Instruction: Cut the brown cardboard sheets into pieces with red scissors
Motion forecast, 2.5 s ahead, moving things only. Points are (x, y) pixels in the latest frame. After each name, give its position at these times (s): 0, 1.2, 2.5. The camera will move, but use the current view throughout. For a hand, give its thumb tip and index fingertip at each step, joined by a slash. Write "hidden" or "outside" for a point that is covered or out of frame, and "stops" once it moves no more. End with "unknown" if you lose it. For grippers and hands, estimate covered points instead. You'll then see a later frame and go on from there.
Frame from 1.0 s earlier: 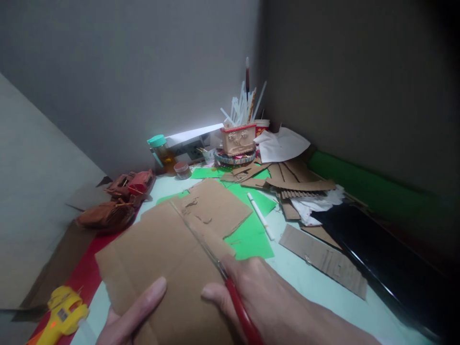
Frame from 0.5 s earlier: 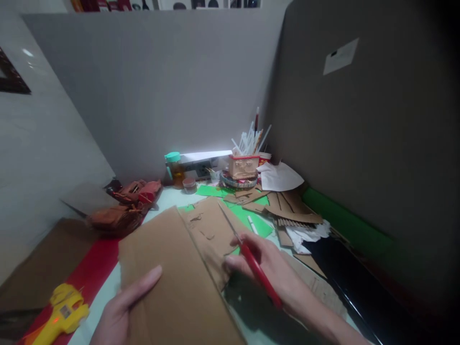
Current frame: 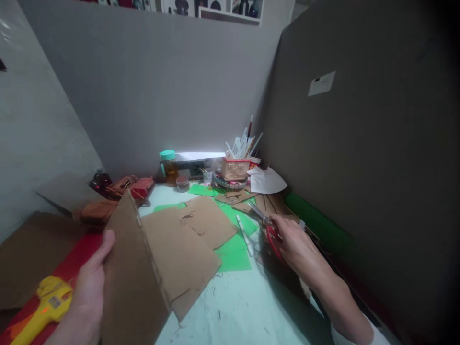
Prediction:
red-handled scissors: (267, 227) (285, 245) (285, 245)
large brown cardboard sheet: (132, 278) (188, 279) (154, 275)
brown cardboard offcut: (181, 257) (181, 257) (199, 288)
brown cardboard sheet with scraps: (210, 220) (210, 220) (217, 229)
left hand: (126, 237)/(139, 235) (182, 253)/(188, 253) (153, 238)/(151, 244)
right hand: (274, 232)/(266, 224) (186, 232)/(186, 225) (225, 220)/(221, 220)

